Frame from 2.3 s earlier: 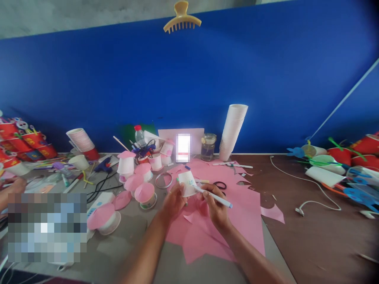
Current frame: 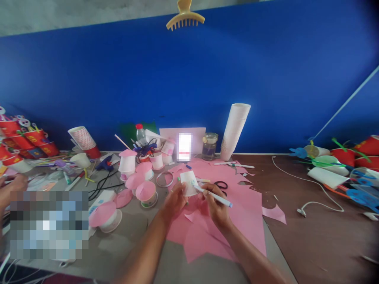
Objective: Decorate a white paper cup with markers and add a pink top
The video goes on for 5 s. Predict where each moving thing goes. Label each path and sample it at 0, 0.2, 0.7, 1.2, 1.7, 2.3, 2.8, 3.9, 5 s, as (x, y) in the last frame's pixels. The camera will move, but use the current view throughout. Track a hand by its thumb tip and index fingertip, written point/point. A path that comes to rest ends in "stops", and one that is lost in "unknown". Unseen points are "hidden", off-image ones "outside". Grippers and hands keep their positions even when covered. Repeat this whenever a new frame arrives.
white marker with light blue end: (214, 196) (215, 196) (216, 195) (216, 195) (217, 195) (219, 195) (211, 195) (209, 194) (206, 194)
left hand: (187, 181)/(190, 182) (186, 182)/(189, 182) (186, 181)/(190, 181) (186, 181)/(189, 181) (185, 181)/(189, 181) (180, 177)/(189, 178) (182, 179)/(196, 179) (194, 191)/(197, 180) unknown
right hand: (205, 190)/(202, 190) (205, 190)/(202, 191) (207, 188)/(203, 190) (207, 188)/(203, 190) (207, 188)/(203, 191) (211, 185)/(209, 179) (201, 192)/(204, 179) stops

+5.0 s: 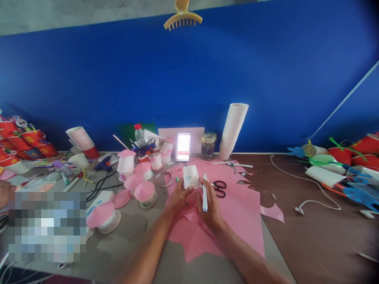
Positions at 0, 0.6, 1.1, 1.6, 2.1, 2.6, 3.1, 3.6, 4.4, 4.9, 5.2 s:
white marker with light blue end: (205, 194) (203, 195) (204, 197) (212, 197) (212, 197) (214, 201) (214, 199) (213, 200) (212, 198) (207, 198) (214, 199)
right hand: (199, 193)/(201, 179) (199, 194)/(199, 180) (199, 195)/(199, 181) (205, 194)/(204, 182) (206, 193)/(203, 184) (208, 196)/(202, 188) (208, 192)/(202, 186) (205, 193)/(202, 188) (205, 193)/(203, 183) (199, 195)/(200, 183) (207, 196)/(204, 183)

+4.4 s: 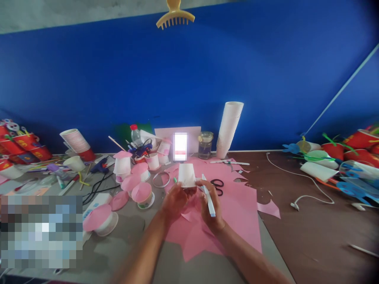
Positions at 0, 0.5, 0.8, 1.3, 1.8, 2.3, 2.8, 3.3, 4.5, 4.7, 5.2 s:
white paper cup: (187, 175) (186, 174) (187, 176) (188, 177) (175, 173) (187, 176) stops
left hand: (182, 180)/(191, 180) (184, 182)/(190, 179) (187, 184)/(189, 179) (186, 182)/(189, 177) (171, 176)/(182, 175) (185, 180)/(185, 179) (188, 183)/(189, 179) (189, 184)/(189, 176) stops
right hand: (202, 193)/(200, 183) (196, 195)/(197, 182) (204, 195)/(200, 182) (206, 190)/(201, 183) (210, 189)/(204, 185) (204, 193)/(199, 186) (202, 191)/(198, 186) (202, 190)/(198, 185) stops

